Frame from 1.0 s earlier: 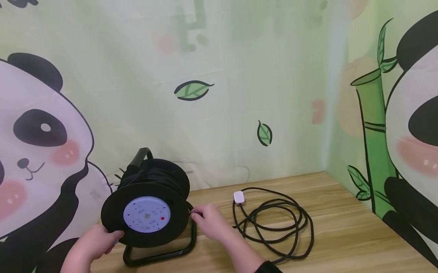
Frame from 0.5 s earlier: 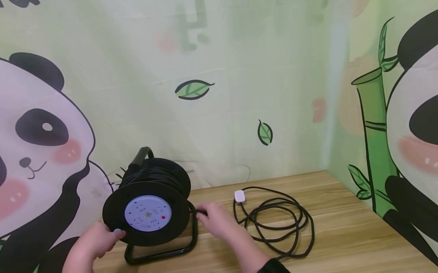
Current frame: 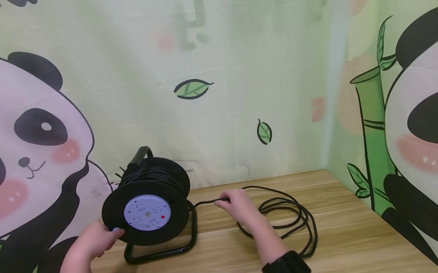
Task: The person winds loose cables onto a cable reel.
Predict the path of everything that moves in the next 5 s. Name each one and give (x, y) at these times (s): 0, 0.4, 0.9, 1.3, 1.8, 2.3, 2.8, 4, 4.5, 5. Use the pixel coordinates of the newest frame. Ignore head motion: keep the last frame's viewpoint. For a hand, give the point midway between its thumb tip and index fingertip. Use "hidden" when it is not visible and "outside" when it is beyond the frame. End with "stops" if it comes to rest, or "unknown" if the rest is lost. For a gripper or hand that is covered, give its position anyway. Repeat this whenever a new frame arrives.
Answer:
black cable with white plug: (278, 218) (282, 215) (275, 209) (279, 208) (279, 208) (278, 209) (275, 209) (263, 217) (256, 218) (248, 217)
left hand: (122, 231) (122, 230) (121, 230) (121, 229) (121, 229) (119, 224) (117, 215) (129, 194) (148, 189) (165, 187)
right hand: (215, 199) (231, 191) (273, 176) (291, 173) (291, 174) (286, 176) (277, 179) (254, 188) (244, 189) (231, 196)

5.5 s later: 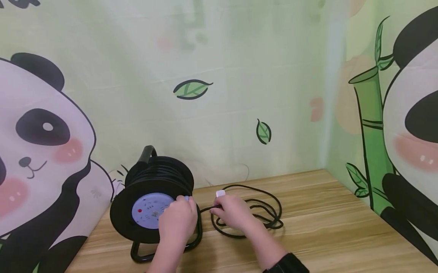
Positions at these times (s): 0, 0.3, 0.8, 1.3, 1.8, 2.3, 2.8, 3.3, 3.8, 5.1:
black cable with white plug: (253, 211) (252, 210) (252, 212) (236, 213) (247, 208) (253, 203) (253, 202) (253, 201) (254, 201) (259, 201)
right hand: (211, 206) (207, 208) (215, 206) (235, 194) (250, 193) (270, 185) (271, 185) (270, 189) (276, 190) (285, 178)

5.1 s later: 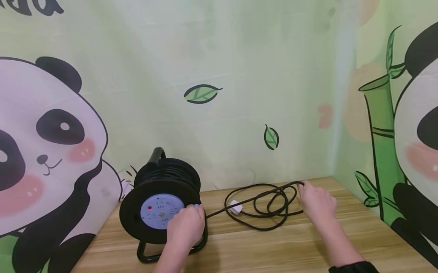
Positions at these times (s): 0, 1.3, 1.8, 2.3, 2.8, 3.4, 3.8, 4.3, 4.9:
black cable with white plug: (266, 206) (282, 206) (292, 213) (293, 213) (290, 212) (289, 212) (281, 207) (296, 207) (286, 206)
left hand: (198, 206) (198, 207) (198, 211) (199, 215) (196, 222) (191, 222) (185, 229) (176, 236) (158, 240)
right hand: (293, 184) (290, 175) (289, 183) (284, 178) (277, 178) (268, 177) (260, 181) (253, 183) (239, 185)

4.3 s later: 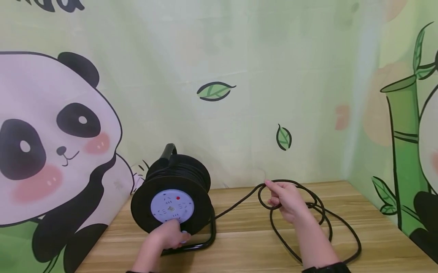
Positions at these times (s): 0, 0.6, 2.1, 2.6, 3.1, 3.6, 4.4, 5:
black cable with white plug: (308, 210) (298, 208) (276, 206) (254, 221) (263, 218) (264, 221) (265, 221) (254, 225)
left hand: (186, 232) (168, 234) (148, 228) (145, 226) (143, 221) (143, 221) (141, 218) (139, 202)
right hand: (264, 184) (250, 184) (226, 177) (233, 174) (246, 180) (252, 180) (249, 183) (233, 189)

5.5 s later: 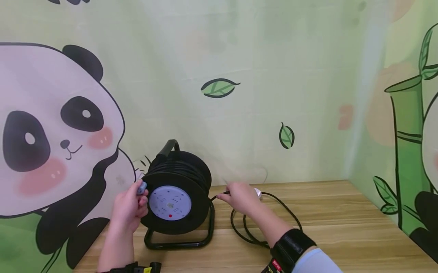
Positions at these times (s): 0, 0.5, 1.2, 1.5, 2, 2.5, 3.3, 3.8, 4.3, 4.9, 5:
black cable with white plug: (248, 224) (247, 236) (277, 224) (284, 224) (305, 221) (312, 216) (312, 216) (305, 216) (291, 216) (271, 218) (266, 218)
left hand: (148, 182) (148, 181) (147, 181) (147, 182) (147, 181) (148, 181) (154, 180) (163, 179) (175, 181) (198, 190) (201, 195)
right hand: (221, 194) (228, 197) (269, 192) (280, 187) (308, 180) (306, 178) (297, 182) (286, 181) (275, 182) (252, 189) (246, 191)

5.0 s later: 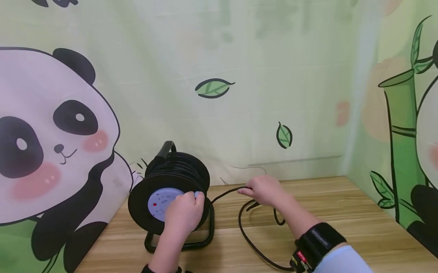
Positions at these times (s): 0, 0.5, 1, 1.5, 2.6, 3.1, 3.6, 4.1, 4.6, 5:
black cable with white plug: (264, 217) (240, 222) (239, 222) (258, 217) (265, 216) (280, 213) (283, 207) (298, 208) (304, 209) (305, 209)
left hand: (197, 195) (202, 211) (202, 211) (200, 211) (200, 211) stops
right hand: (243, 190) (222, 201) (229, 199) (254, 189) (266, 192) (286, 177) (294, 164) (312, 158) (313, 155) (311, 152)

